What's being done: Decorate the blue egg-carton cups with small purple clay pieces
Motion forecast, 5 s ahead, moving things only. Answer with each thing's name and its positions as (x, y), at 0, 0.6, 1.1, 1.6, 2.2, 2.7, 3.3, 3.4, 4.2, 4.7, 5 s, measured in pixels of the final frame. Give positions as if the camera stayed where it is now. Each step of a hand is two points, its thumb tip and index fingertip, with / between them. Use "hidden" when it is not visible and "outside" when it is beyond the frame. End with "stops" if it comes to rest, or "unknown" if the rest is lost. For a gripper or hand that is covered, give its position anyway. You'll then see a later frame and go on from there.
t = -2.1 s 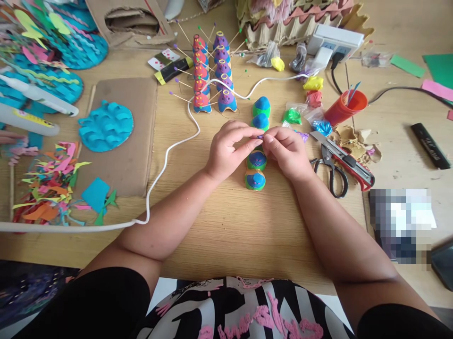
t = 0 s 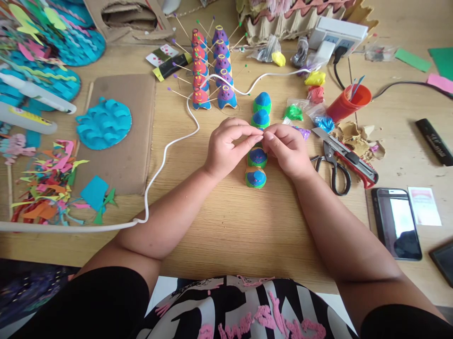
left hand: (262, 135)/(260, 134) (262, 138)/(264, 123) (262, 136)/(261, 134) (259, 134)/(260, 133) (260, 134)/(261, 134) (263, 137)/(262, 134) (263, 137)/(259, 138) (262, 136)/(258, 137) (262, 137)/(258, 135) (260, 136)/(254, 138) (265, 142)/(261, 133)

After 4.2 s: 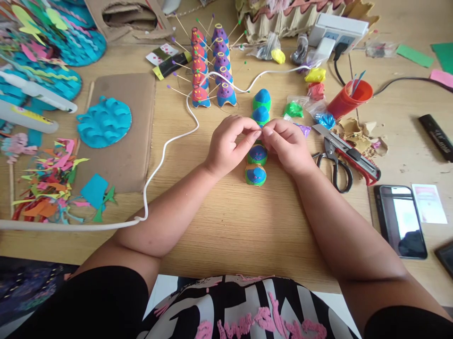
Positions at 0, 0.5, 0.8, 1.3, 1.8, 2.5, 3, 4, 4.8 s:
right hand: (263, 126)/(264, 141) (261, 126)/(261, 143) (265, 125)/(268, 145) (264, 125)/(262, 146) (265, 124)/(264, 146) (269, 122)/(265, 140) (263, 126)/(261, 140) (262, 124)/(261, 136) (281, 100)/(275, 125)

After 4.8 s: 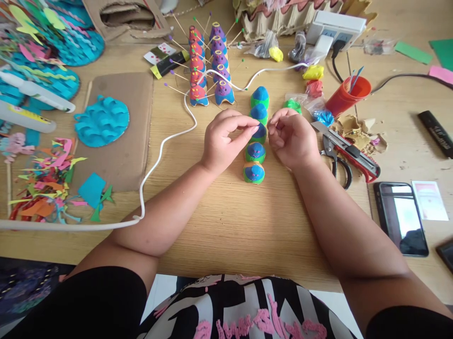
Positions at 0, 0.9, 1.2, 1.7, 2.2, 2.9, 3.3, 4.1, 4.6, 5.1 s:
right hand: (279, 96)/(273, 122) (276, 99)/(274, 128) (272, 104)/(268, 125) (281, 95)/(277, 124) (275, 97)/(274, 126) (275, 97)/(273, 129) (271, 100)/(274, 132) (272, 106)/(271, 131) (275, 105)/(268, 134) (266, 110)/(265, 139)

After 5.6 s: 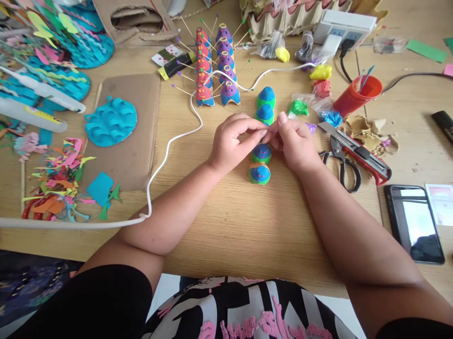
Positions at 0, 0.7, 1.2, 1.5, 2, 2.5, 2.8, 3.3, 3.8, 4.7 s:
left hand: (266, 129)/(266, 131) (259, 121)/(259, 124) (266, 127)/(264, 125) (268, 129)/(265, 127) stops
right hand: (281, 107)/(266, 143) (267, 120)/(271, 127) (267, 122)/(268, 131) (269, 121)/(269, 131) (270, 121)/(269, 131) (269, 122)/(269, 131) (269, 124)/(268, 132) (268, 123)/(268, 132) (267, 125)/(267, 131) (269, 125)/(270, 128)

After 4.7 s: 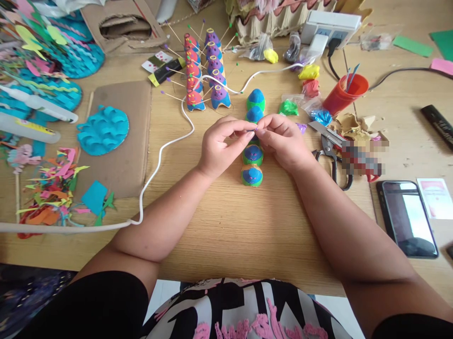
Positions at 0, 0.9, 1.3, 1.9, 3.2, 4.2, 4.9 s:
small purple clay strip: (256, 129) (254, 130) (254, 130) (255, 128) (254, 130) (266, 115) (266, 116)
left hand: (254, 133)/(256, 129) (253, 131)/(252, 131) (254, 131)/(252, 132) (252, 130)/(252, 129) (254, 131)/(252, 132) (246, 119)/(245, 124) (246, 120)/(245, 124)
right hand: (255, 127)/(259, 130) (250, 130)/(257, 132) (250, 131)/(256, 132) (252, 129)/(260, 132) (251, 132)/(254, 134) (268, 106)/(269, 116) (270, 106)/(268, 117)

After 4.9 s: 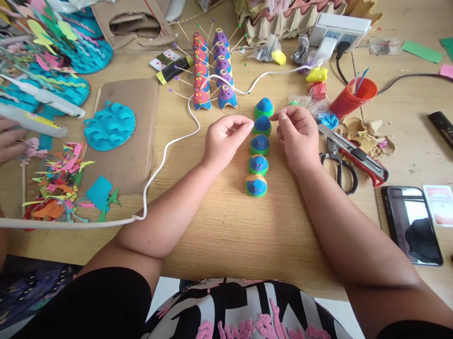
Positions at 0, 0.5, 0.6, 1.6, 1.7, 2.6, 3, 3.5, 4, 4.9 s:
blue and green egg-carton strip: (260, 146) (257, 154) stops
small purple clay strip: (273, 118) (266, 122) (267, 122) (265, 122) (265, 122) (267, 121) (268, 122) stops
left hand: (253, 121)/(251, 125) (254, 129)/(255, 131) (254, 130)/(255, 131) (254, 128)/(254, 130) (253, 125)/(253, 129) (252, 125)/(252, 126) (252, 126)/(252, 126) (252, 126)/(252, 125) (251, 127)/(252, 126) (255, 134)/(254, 126)
right hand: (278, 108)/(275, 118) (268, 112)/(270, 123) (268, 112)/(270, 123) (268, 115)/(266, 125) (268, 114)/(266, 125) (266, 114)/(270, 122) (265, 115)/(270, 123) (280, 103)/(274, 126) (275, 108)/(274, 123) (275, 107)/(274, 125)

